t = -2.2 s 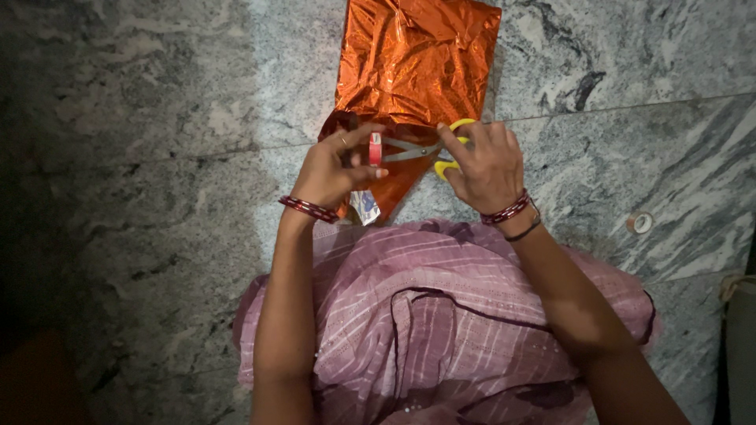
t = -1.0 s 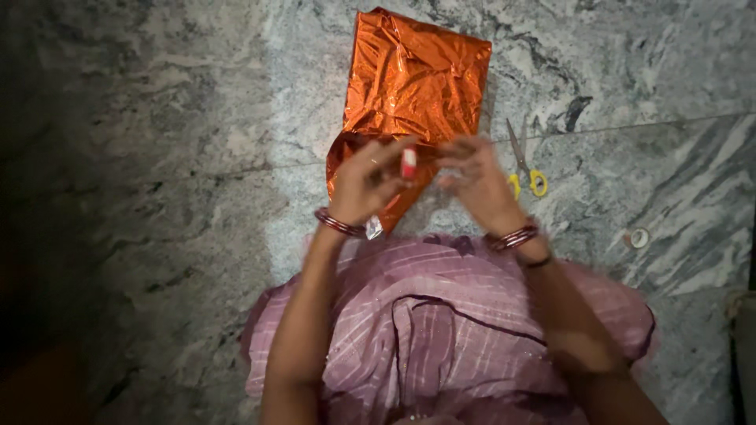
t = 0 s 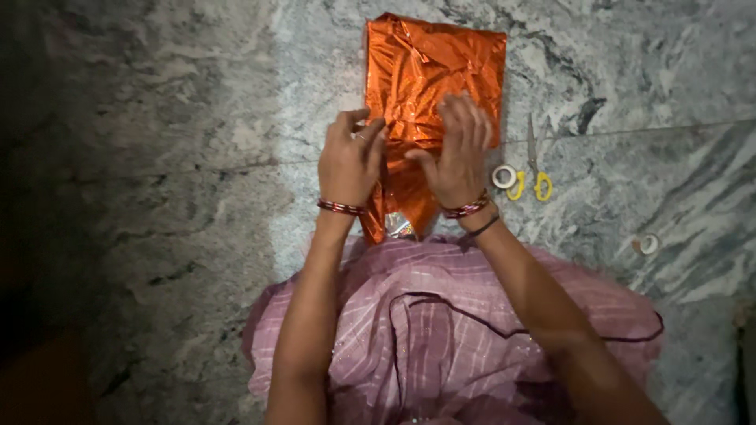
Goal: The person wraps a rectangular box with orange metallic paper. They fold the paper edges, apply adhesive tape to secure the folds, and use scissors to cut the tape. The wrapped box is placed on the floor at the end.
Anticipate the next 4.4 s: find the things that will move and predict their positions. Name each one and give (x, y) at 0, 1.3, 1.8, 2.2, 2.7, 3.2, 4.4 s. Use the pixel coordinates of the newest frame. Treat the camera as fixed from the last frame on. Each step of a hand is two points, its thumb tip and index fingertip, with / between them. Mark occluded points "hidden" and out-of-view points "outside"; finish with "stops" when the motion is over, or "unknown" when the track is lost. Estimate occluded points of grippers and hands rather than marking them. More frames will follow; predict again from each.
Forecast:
box wrapped in orange metallic paper: (433, 86) (441, 83) (439, 81) (447, 75) (447, 75) (440, 70) (445, 75)
left hand: (382, 131)/(380, 117) (393, 134)/(388, 116) (382, 127)/(370, 102) (361, 119)/(349, 123) (361, 127)/(353, 129) (374, 161)/(355, 153) (357, 155)/(370, 146)
right hand: (407, 153)/(444, 101) (413, 153)/(439, 97) (413, 155)/(444, 94) (407, 164)/(450, 91) (422, 165)/(411, 146) (411, 164)/(403, 150) (373, 188)/(387, 149)

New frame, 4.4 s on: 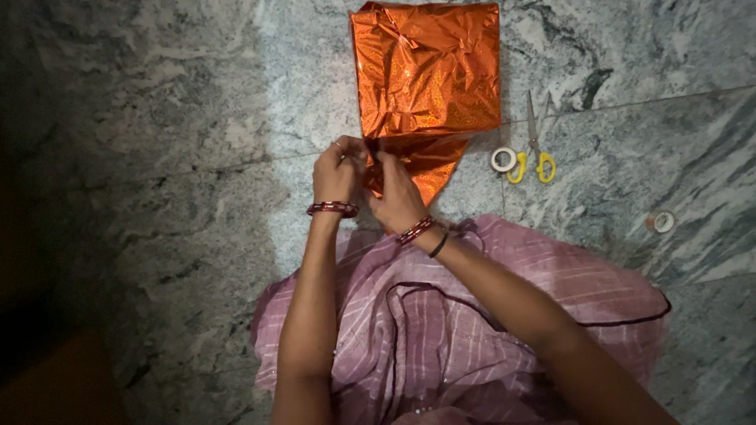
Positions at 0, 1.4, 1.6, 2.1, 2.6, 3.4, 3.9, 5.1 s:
left hand: (349, 158)/(362, 148) (373, 185)/(361, 180) (381, 175)/(360, 183) (378, 181)/(370, 179) (387, 210)/(369, 214) (362, 129)/(348, 151) (382, 135)/(359, 147) (417, 178)/(411, 153)
right hand: (367, 189)/(379, 150) (393, 170)/(386, 162) (380, 209)/(385, 194) (381, 242)/(388, 243) (410, 175)/(402, 168) (383, 208)/(394, 191) (379, 230)/(383, 224) (462, 202)/(457, 194)

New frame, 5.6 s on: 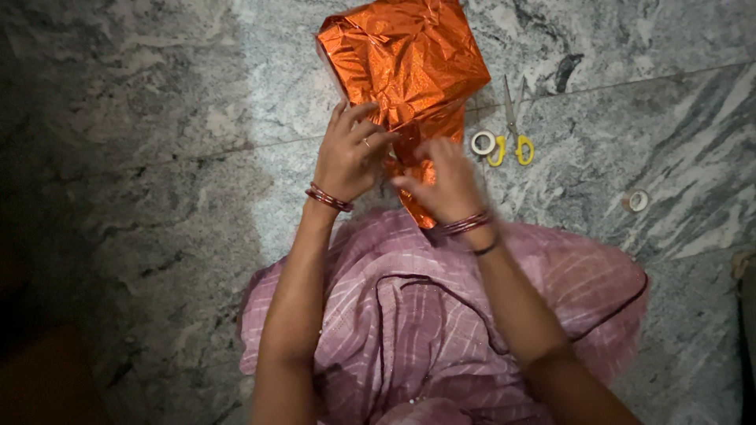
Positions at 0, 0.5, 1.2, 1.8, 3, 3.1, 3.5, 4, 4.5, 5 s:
box wrapped in orange metallic paper: (405, 63) (399, 65) (394, 66) (396, 66) (387, 50) (387, 50) (389, 55) (384, 55) (396, 52) (389, 52)
left hand: (382, 155)/(393, 137) (375, 149)/(396, 126) (375, 153)/(390, 133) (361, 152)/(390, 134) (312, 120)/(300, 112) (314, 113)/(313, 117) (361, 159)/(330, 141) (362, 224)/(344, 213) (325, 206)/(328, 201) (366, 232)/(351, 205)
right hand: (396, 183)/(421, 156) (389, 160)/(394, 154) (425, 200)/(429, 182) (444, 181)/(451, 169) (422, 166)/(397, 156) (401, 188)/(375, 176) (400, 194)/(383, 187) (382, 260)/(388, 256) (391, 211)/(361, 193) (374, 215)/(372, 194)

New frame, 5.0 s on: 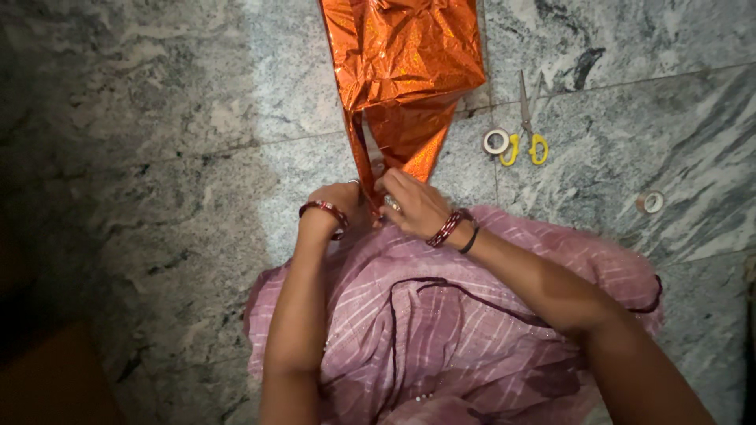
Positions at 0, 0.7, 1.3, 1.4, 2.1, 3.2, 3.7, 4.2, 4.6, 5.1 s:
box wrapped in orange metallic paper: (403, 42) (409, 25) (409, 21) (408, 18) (412, 19) (411, 12) (405, 4) stops
left hand: (375, 227)/(360, 200) (360, 219)/(365, 213) (353, 133)/(340, 143) (352, 128)/(343, 138) (346, 101)/(337, 118) (379, 115)/(398, 100) (378, 117)/(394, 100) (384, 114)/(392, 97) (378, 110)/(385, 98) (374, 108)/(381, 90)
right hand: (384, 209)/(382, 187) (394, 207)/(370, 185) (389, 201)/(380, 192) (394, 209)/(383, 196) (386, 206)/(388, 201) (374, 138)/(377, 117) (371, 138)/(378, 120) (407, 100)/(411, 95) (414, 109)/(421, 100) (436, 162)/(438, 152)

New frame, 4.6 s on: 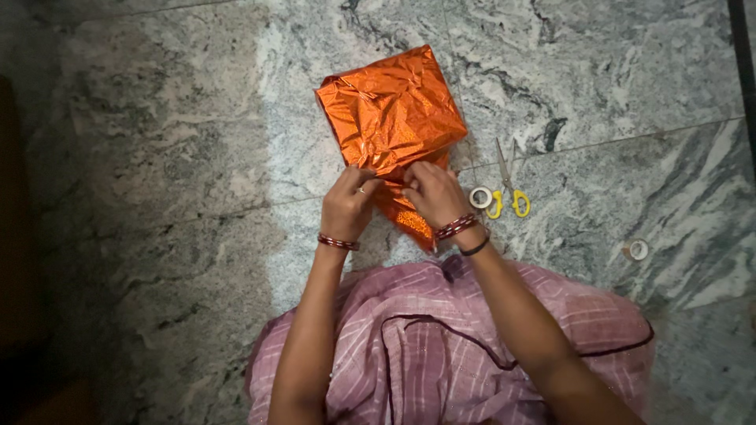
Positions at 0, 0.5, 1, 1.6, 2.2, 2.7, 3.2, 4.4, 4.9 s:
left hand: (374, 190)/(379, 180) (371, 189)/(376, 175) (366, 181)/(368, 173) (362, 177)/(362, 175) (393, 212)/(405, 182) (396, 200)/(404, 173) (382, 194)/(397, 173) (396, 194)/(383, 181) (380, 191)/(380, 175)
right hand: (405, 189)/(411, 182) (429, 234)/(431, 226) (440, 223)/(439, 214) (449, 174)/(455, 166) (438, 171)/(441, 163) (432, 175)/(437, 167) (443, 174)/(423, 144) (431, 182)/(422, 179) (429, 180)/(424, 175)

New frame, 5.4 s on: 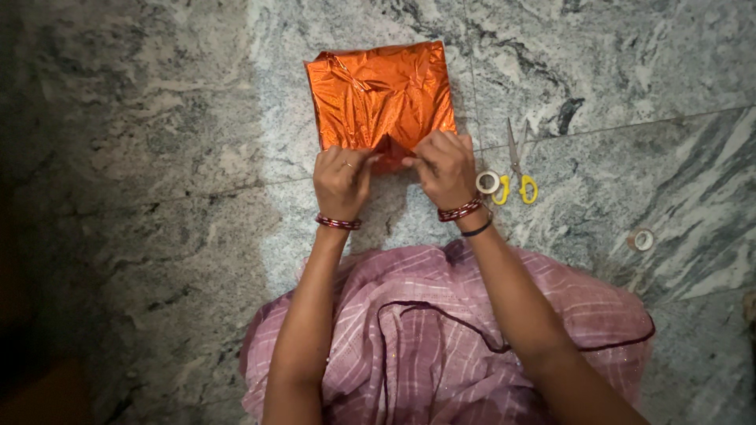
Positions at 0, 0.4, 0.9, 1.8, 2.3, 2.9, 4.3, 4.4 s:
box wrapped in orange metallic paper: (382, 104) (382, 110) (385, 113) (380, 114) (384, 115) (380, 114) (364, 111) (349, 106)
left hand: (374, 157)/(369, 153) (375, 154)/(367, 155) (376, 148)/(364, 152) (375, 146)/(363, 150) (375, 137)/(358, 149) (375, 156)/(369, 147) (376, 162)/(373, 124) (372, 157)/(361, 120)
right hand: (406, 157)/(421, 159) (402, 155)/(419, 158) (401, 153)/(417, 158) (398, 155)/(419, 160) (401, 154)/(418, 159) (403, 153)/(416, 156) (429, 169)/(410, 142) (408, 184)/(390, 147)

